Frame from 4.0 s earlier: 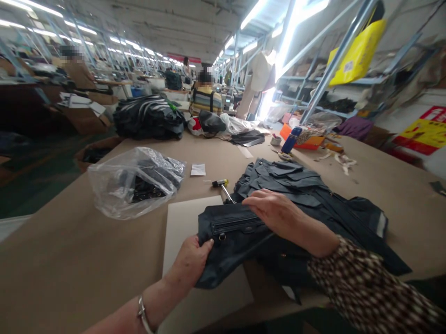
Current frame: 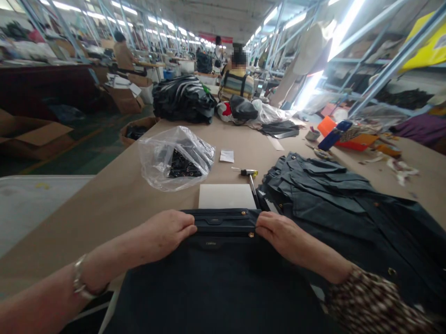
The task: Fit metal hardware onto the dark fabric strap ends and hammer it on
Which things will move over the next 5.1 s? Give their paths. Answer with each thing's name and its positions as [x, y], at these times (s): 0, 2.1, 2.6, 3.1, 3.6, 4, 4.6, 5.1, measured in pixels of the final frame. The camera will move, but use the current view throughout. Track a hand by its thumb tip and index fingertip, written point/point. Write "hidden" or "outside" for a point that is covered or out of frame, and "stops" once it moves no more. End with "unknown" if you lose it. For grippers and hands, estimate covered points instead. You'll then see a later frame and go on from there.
dark fabric bag panel: [217, 274] [226, 235] [226, 235] [226, 235] hidden hidden hidden hidden
dark fabric bag panel: hidden [416, 226] [400, 242] [244, 301] [217, 270] [218, 269] [218, 258] [218, 258]
dark fabric bag panel: [362, 246] [362, 246] [362, 246] [362, 246] [362, 246] [362, 246] [362, 246] [352, 256]
left hand: [195, 231]/[180, 244] [208, 232]/[227, 227] [305, 251]/[317, 230] unknown
right hand: [262, 233]/[265, 242] [404, 214]/[404, 212] [404, 187]/[384, 180] [285, 269]/[276, 256] [252, 218]/[254, 225] [252, 219]/[253, 226] [259, 222]/[255, 225] [334, 268]/[324, 247]

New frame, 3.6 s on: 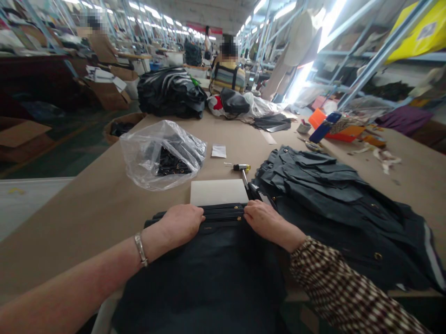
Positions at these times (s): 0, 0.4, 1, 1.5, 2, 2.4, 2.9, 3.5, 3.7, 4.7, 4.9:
dark fabric bag panel: [209, 269] [210, 268] [210, 256] [210, 256] [210, 256] hidden hidden hidden hidden hidden hidden
dark fabric bag panel: [345, 246] [345, 246] [345, 246] [343, 245] [377, 243] [216, 299] [206, 281] [211, 263] [203, 263] stops
dark fabric bag panel: hidden hidden hidden hidden hidden hidden hidden hidden hidden [299, 233] [302, 222]
left hand: [205, 218]/[197, 223] [206, 217]/[199, 222] [222, 236]/[231, 228] [220, 231]/[228, 223] [221, 232]/[227, 224] [172, 151]/[179, 148] [200, 225]/[192, 231] [208, 221]/[216, 218] [212, 233]/[225, 226] stops
right hand: [245, 214]/[248, 220] [245, 215]/[247, 221] [252, 217]/[249, 220] [325, 257]/[316, 237] [388, 224]/[364, 216] [333, 296]/[302, 295] [242, 223]/[238, 221] [241, 214]/[243, 214] [262, 203]/[258, 204] [279, 203]/[273, 202] [293, 186]/[282, 179]

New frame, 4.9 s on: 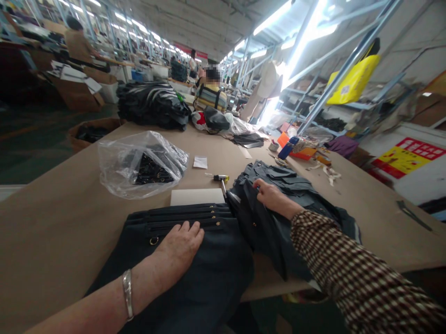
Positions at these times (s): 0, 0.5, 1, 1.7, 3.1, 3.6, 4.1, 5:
dark fabric bag panel: [268, 223] [236, 178] [219, 285] [186, 287] [183, 255] [183, 255] [183, 255] hidden
dark fabric bag panel: hidden hidden hidden hidden [278, 220] [218, 273] [206, 263] [181, 264]
left hand: [189, 241]/[203, 232] [216, 220]/[230, 207] [179, 246]/[177, 250] [181, 225]/[176, 227] [198, 222]/[206, 219] [193, 218]/[192, 221] [175, 231]/[157, 249] [168, 217]/[162, 223]
right hand: [262, 193]/[254, 188] [283, 161]/[282, 165] [248, 235]/[249, 246] [226, 224]/[226, 231] [310, 218]/[296, 215] [247, 229]/[245, 237] [244, 231]/[234, 234] [220, 212]/[218, 211]

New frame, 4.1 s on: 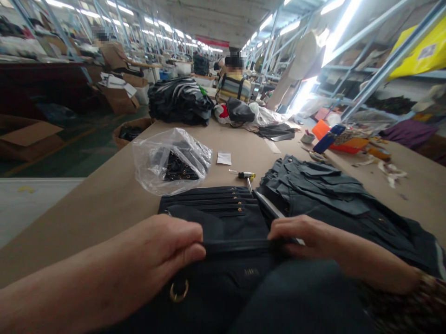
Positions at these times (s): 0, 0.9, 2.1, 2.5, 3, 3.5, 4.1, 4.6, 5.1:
dark fabric bag panel: [240, 288] [209, 269] [212, 268] [212, 268] [212, 268] [212, 268] hidden hidden hidden
dark fabric bag panel: hidden hidden [314, 249] [307, 251] [311, 246] [333, 210] outside [213, 287] [217, 277]
left hand: [203, 240]/[185, 256] [195, 216]/[189, 222] [226, 240]/[231, 226] [227, 240]/[231, 225] [227, 241]/[231, 226] [227, 236]/[232, 226] [216, 307]/[220, 284] [203, 223]/[196, 229] [219, 233]/[228, 229]
right hand: [284, 247]/[270, 249] [248, 214]/[245, 213] [281, 248]/[277, 246] [288, 232]/[286, 236] [284, 223]/[279, 223] [342, 168]/[329, 164] [293, 291]/[273, 254] [252, 221]/[256, 230] [248, 219]/[248, 225]

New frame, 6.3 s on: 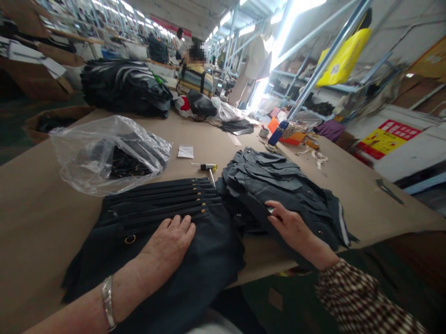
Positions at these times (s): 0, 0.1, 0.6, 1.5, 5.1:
dark fabric bag panel: [268, 218] [273, 206] [207, 192] [173, 278] hidden
left hand: [181, 236]/[194, 227] [180, 234]/[193, 228] [163, 257]/[192, 212] [163, 219]/[159, 224] unknown
right hand: [271, 216]/[265, 206] [276, 201]/[272, 188] [229, 174]/[231, 179] [209, 211]/[213, 218] [306, 166]/[300, 162]

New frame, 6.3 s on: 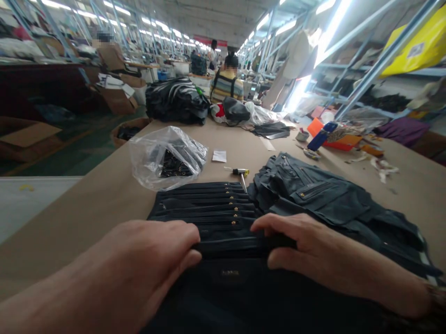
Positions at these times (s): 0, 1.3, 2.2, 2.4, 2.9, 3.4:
dark fabric bag panel: [233, 288] [209, 257] [214, 263] [214, 263] [214, 263] hidden
dark fabric bag panel: [328, 199] [328, 199] [320, 197] [320, 200] [347, 196] outside
left hand: [193, 249]/[183, 259] [205, 254]/[219, 239] [208, 258]/[223, 238] [206, 259]/[222, 238] [222, 204]/[233, 189] unknown
right hand: [267, 257]/[254, 236] [235, 331]/[217, 318] [316, 197]/[309, 195] [316, 194]/[310, 195] [371, 175]/[344, 179] [284, 289]/[255, 267]

